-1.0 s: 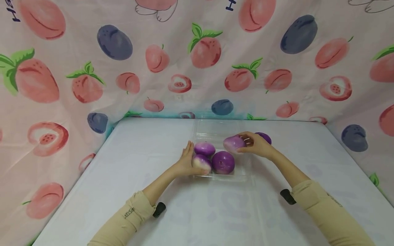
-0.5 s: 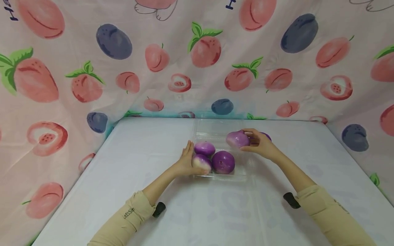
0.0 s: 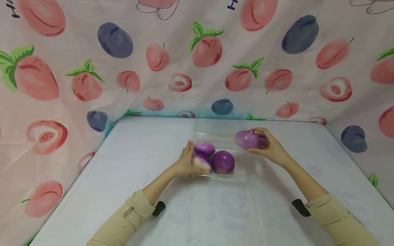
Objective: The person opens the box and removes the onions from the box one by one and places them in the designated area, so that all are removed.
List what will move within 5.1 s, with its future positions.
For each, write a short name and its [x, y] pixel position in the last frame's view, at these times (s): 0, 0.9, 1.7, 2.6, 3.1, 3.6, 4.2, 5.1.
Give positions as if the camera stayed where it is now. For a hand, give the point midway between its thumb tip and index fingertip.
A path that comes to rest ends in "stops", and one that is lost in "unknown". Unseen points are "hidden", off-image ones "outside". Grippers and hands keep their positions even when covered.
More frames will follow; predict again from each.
pale lilac onion: [247, 139] [275, 132] [284, 135] [283, 142] [282, 142] [283, 143] stops
right hand: [251, 140] [278, 132] [285, 135] [285, 140] [284, 141] [282, 140] [284, 135] [255, 134]

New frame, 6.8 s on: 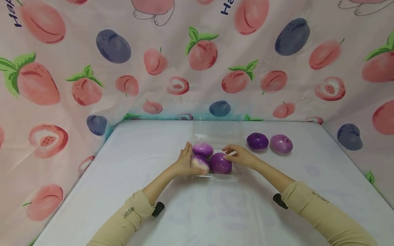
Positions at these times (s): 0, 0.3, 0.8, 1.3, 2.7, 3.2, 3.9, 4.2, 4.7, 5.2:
large purple and cream onion: [221, 164] [220, 164] [220, 164] [220, 163] [232, 152] [242, 155] [264, 151] [276, 148] [292, 144] [302, 140]
right hand: [224, 154] [225, 156] [222, 165] [221, 162] [234, 151] [244, 154] [266, 151] [277, 148] [294, 142] [305, 139]

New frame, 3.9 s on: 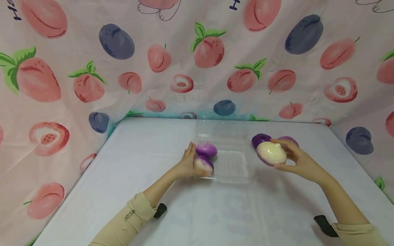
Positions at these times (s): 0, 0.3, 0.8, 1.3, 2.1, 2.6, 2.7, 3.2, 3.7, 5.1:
large purple and cream onion: [272, 154] [284, 151] [300, 147] [311, 143] [312, 142] [310, 144] [310, 145] [308, 145] [309, 145] [311, 148]
right hand: [273, 154] [285, 151] [302, 145] [313, 141] [314, 139] [312, 142] [311, 142] [311, 143] [312, 141] [255, 142]

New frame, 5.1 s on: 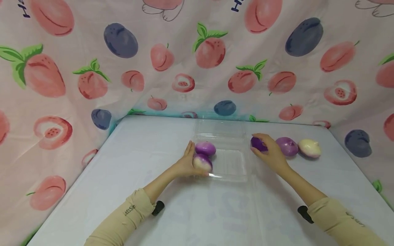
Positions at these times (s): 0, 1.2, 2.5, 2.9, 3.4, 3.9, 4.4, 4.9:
bright purple onion: [206, 149] [206, 149] [205, 149] [204, 149] [205, 148] [206, 145] [210, 144] [220, 140]
right hand: [254, 142] [217, 147] [205, 150] [205, 150] [205, 148] [206, 145] [210, 144] [219, 141]

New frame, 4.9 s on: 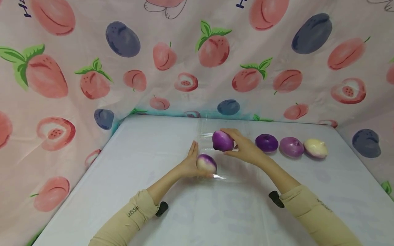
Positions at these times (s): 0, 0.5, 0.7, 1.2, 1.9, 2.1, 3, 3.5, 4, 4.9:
bright purple onion: [223, 141] [235, 145] [239, 149] [249, 154] [269, 150] [269, 151] [275, 159] [273, 162] stops
right hand: [223, 141] [235, 146] [238, 149] [249, 153] [266, 147] [269, 149] [277, 157] [275, 160] [275, 163] [273, 160]

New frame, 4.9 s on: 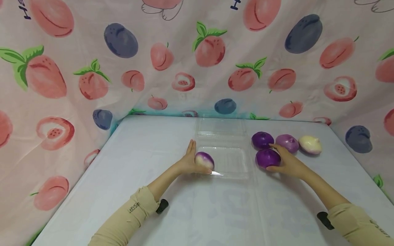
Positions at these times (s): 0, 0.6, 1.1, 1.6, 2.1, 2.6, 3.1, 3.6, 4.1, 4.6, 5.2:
white onion with purple band: [204, 162] [204, 162] [204, 162] [204, 162] [204, 162] [204, 161] [205, 161] [210, 158] [215, 152] [221, 152] [229, 150]
right hand: [269, 156] [258, 147] [236, 149] [218, 150] [206, 150] [201, 152] [200, 156] [205, 153] [212, 146] [218, 144] [227, 145]

